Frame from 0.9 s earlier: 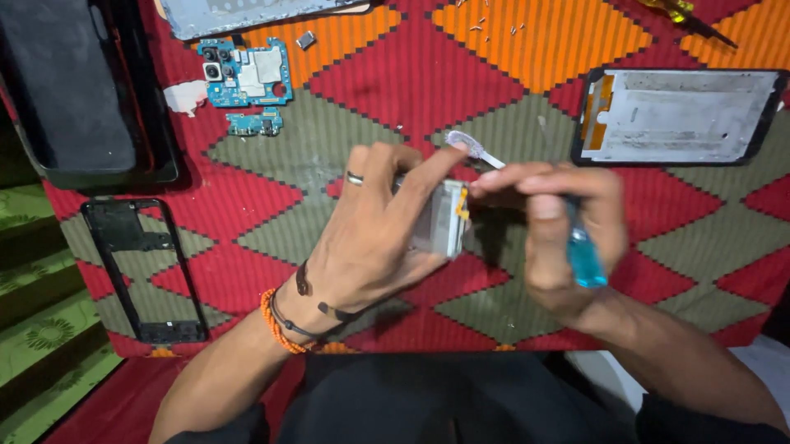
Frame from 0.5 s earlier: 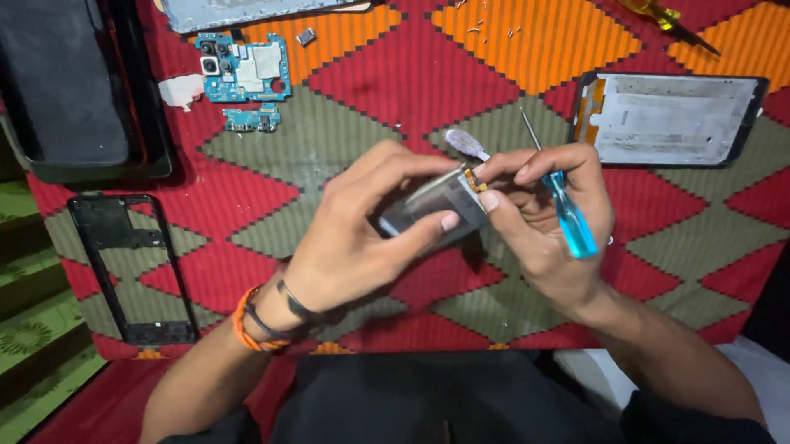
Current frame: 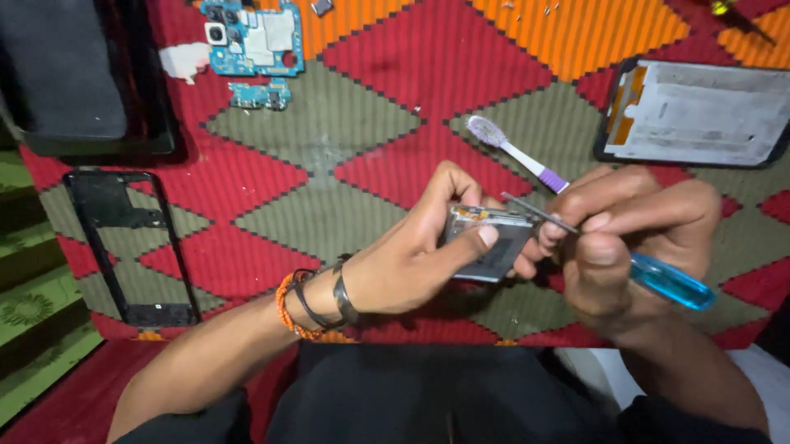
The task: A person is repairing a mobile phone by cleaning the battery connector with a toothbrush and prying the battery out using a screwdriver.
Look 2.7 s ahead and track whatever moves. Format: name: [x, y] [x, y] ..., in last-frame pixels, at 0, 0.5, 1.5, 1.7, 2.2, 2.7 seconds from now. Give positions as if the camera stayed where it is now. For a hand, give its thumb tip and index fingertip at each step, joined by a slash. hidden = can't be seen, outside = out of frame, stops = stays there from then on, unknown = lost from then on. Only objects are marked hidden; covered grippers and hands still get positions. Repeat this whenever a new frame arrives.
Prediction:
grey phone battery: [486, 244] [486, 241] [486, 245] [496, 248] [505, 255] [498, 254]
blue-handled screwdriver: [623, 257] [591, 249] [584, 226] [601, 206] [636, 223] [607, 245]
left hand: [487, 228]/[471, 216] [496, 236]/[480, 227] [496, 250]/[481, 238] [502, 256]/[488, 245] stops
right hand: [600, 238]/[599, 231] [559, 208]/[581, 266] [557, 182]/[553, 246] [567, 161]/[557, 215] [608, 165]/[577, 220] [585, 195]/[573, 226]

